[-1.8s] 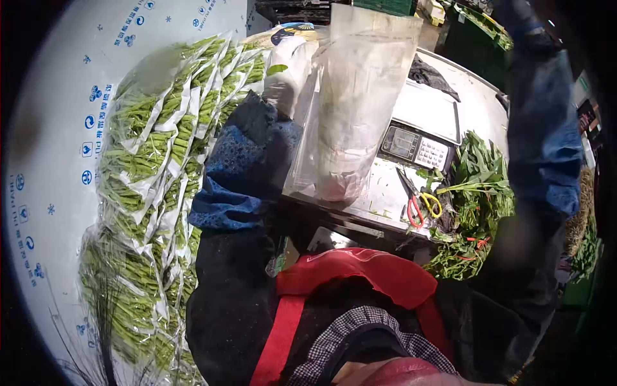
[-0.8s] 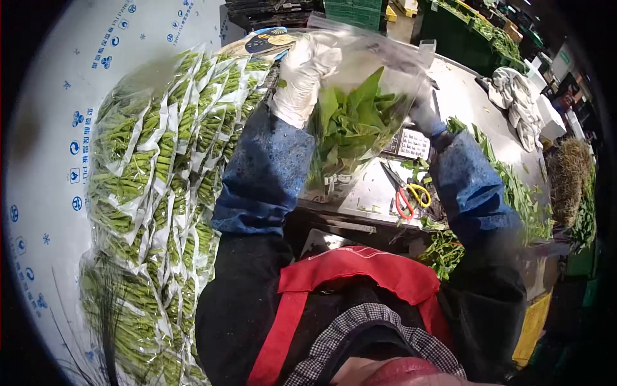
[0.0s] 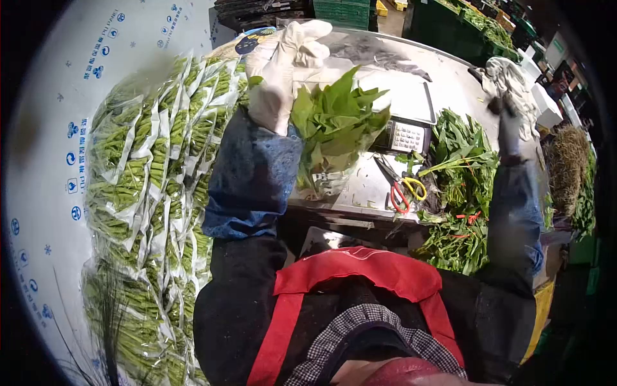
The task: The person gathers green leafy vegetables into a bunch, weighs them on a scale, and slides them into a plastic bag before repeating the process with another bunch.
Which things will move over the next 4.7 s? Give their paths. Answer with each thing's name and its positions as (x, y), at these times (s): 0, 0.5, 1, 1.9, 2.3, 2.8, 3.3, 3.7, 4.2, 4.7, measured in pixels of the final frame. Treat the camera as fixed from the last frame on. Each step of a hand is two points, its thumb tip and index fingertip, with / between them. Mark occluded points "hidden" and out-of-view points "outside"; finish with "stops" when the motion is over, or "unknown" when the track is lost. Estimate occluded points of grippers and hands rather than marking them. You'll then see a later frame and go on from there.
clear plastic bag of leafy greens: (335, 121) (305, 112) (294, 151) (234, 231) (112, 288) hidden hidden hidden hidden hidden
translucent plastic wrapping sheet: hidden hidden (322, 129) (322, 129) (322, 129) (332, 124) (313, 133) (306, 120) stops
small green leaf scrap: hidden hidden (309, 92) (309, 92) (309, 92) (309, 92) (309, 92) (309, 92) (294, 98) hidden
left hand: (296, 28)/(325, 34) (224, 12)/(252, 12) (228, 161)/(253, 160) (238, 248)/(211, 237) (80, 281)/(75, 281) (202, 153)/(188, 130) (302, 166)/(301, 152) (303, 169)/(295, 149) (303, 167)/(297, 147) (409, 158)/(415, 145)
right hand: (494, 109)/(491, 101) (368, 30)/(356, 27) (353, 120)/(343, 126) (197, 193)/(189, 195) (208, 191)/(197, 189) (352, 149)/(367, 134) (384, 160)/(383, 156) (298, 115)/(294, 99) (296, 127)/(295, 125) (449, 249)/(459, 240)

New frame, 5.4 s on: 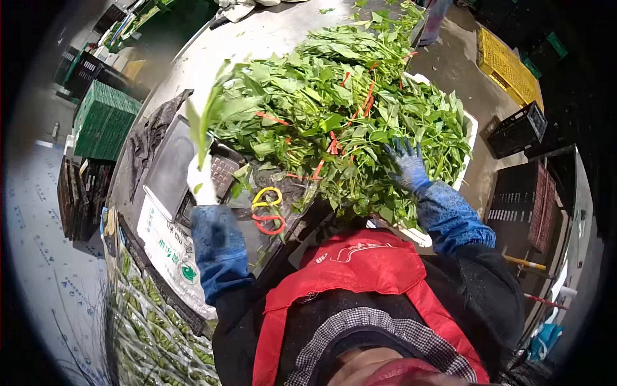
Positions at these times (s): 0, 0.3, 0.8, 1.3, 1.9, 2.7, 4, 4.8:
small sprig of leafy greens: (205, 121) (177, 130) (192, 135) (187, 149) stops
bunch of long-stemmed leafy greens: (342, 46) (342, 46) (342, 46) (342, 46) (359, 43) (372, 5) (318, 61) (315, 80)
left hand: (210, 157)/(205, 153) (174, 173)/(168, 166) (189, 153)/(176, 132) (342, 61)/(348, 42) (380, 71)/(377, 62) (378, 76)/(374, 63) (348, 70)/(357, 67) (317, 70)/(328, 66)
right hand: (392, 173)/(388, 146) (411, 150)/(401, 140) (406, 58)/(410, 62) (378, 63)/(391, 64) (389, 53)/(394, 58) (403, 34)/(402, 32) (372, 124)/(362, 91) (391, 98)/(391, 94)

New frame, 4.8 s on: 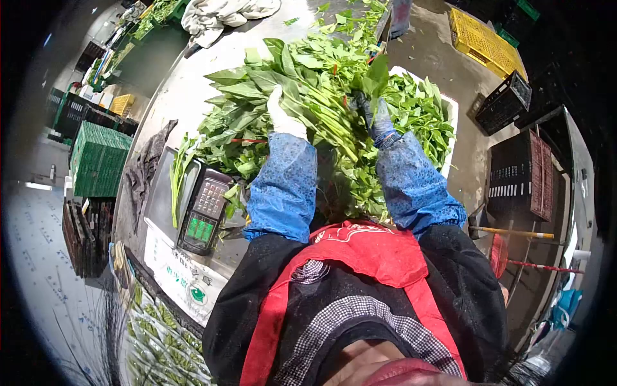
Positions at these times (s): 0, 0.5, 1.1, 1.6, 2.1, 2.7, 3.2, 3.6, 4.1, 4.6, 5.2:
bunch of long-stemmed leafy greens: (284, 95) (279, 93) (319, 55) (311, 91) (298, 85) (266, 87) (268, 83) (260, 87) (267, 92) (266, 80) (245, 88)
left hand: (278, 87)/(289, 81) (269, 86)/(280, 77) (322, 70)/(324, 70) (307, 102)/(315, 91) (293, 91)/(293, 88) (267, 98)/(268, 87) (282, 105)/(275, 85) (266, 101)/(261, 86) (277, 101)/(277, 84) (282, 104)/(274, 84) (258, 102)/(251, 82)
right hand: (355, 99)/(356, 95) (352, 123)/(353, 110) (340, 114)/(341, 89) (336, 140)/(323, 111) (354, 106)/(351, 103) (368, 134)/(360, 126) (353, 131)/(348, 126) (361, 113)/(354, 109) (347, 126)/(345, 111) (332, 126)/(324, 117) (358, 137)/(357, 131)

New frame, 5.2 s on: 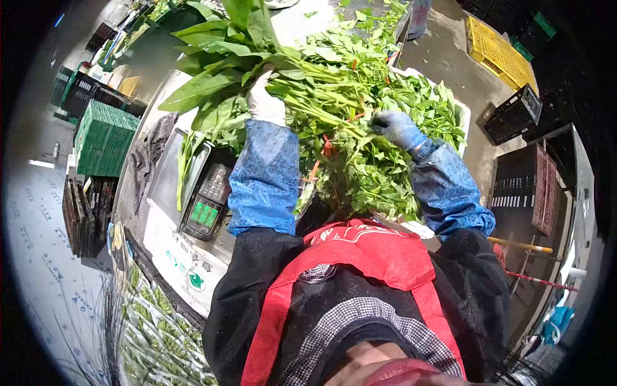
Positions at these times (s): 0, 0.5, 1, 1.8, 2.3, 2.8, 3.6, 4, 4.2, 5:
bunch of long-stemmed leafy greens: (265, 72) (262, 80) (254, 77) (267, 99) (261, 98) (258, 99) (252, 84) (248, 78) (239, 82) (138, 130)
left hand: (277, 87)/(273, 67) (265, 75)/(258, 65) (247, 75)/(245, 65) (254, 97)/(259, 77) (241, 94)/(254, 76) (232, 96)/(243, 78) (237, 75)/(237, 72) (240, 74)/(241, 69) (227, 76)/(230, 71) (139, 135)/(139, 135)
right hand: (375, 132)/(374, 126) (385, 112)/(383, 104) (378, 103)/(381, 101) (351, 102)/(351, 79) (364, 125)/(376, 80) (376, 106)/(372, 81) (370, 118)/(365, 98) (357, 101)/(358, 101) (348, 123)/(357, 103) (407, 135)/(414, 123)

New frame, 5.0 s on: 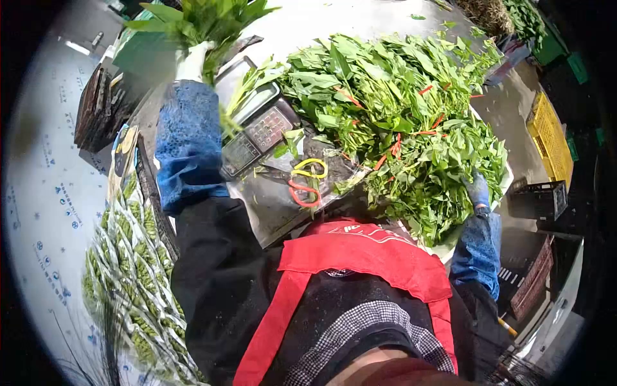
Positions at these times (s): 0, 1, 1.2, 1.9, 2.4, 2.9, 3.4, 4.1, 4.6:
bunch of long-stemmed leafy greens: (207, 39) (227, 102) stops
bunch of long-stemmed leafy greens: hidden (468, 60) (472, 58) (473, 63) (472, 60) (524, 62) (493, 86) (463, 87) (419, 76)
left hand: (209, 44)/(208, 44) (430, 72)/(440, 51) (460, 97)/(465, 79) (457, 110)/(461, 87) (460, 111)/(464, 89) (465, 90)/(460, 72) (429, 63)/(440, 65) (415, 69)/(426, 76) (393, 52)/(404, 54)
right hand: (463, 175)/(472, 167) (453, 97)/(454, 102) (457, 93)/(462, 93) (464, 97)/(472, 90) (467, 94)/(475, 85) (495, 102)/(511, 91) (446, 151)/(472, 121) (446, 111)/(453, 105) (452, 173)/(459, 156)

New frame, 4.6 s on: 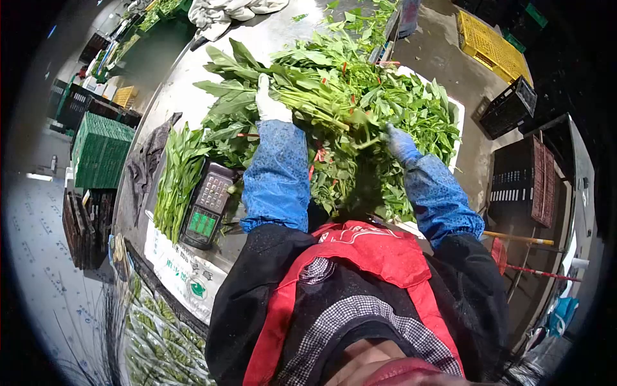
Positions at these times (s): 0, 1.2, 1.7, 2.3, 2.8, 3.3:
bunch of long-stemmed leafy greens: (275, 92) (337, 52) (277, 80) (263, 90) (258, 96) (251, 108)
left hand: (264, 77)/(277, 71) (323, 82)/(321, 69) (294, 89)/(298, 84) (273, 78)/(275, 72) (270, 103)/(267, 87) (271, 88)/(268, 73)
right hand: (385, 142)/(384, 123) (348, 116)/(345, 93) (331, 122)/(329, 115) (364, 135)/(368, 100) (379, 136)/(379, 123) (375, 125)/(377, 117)

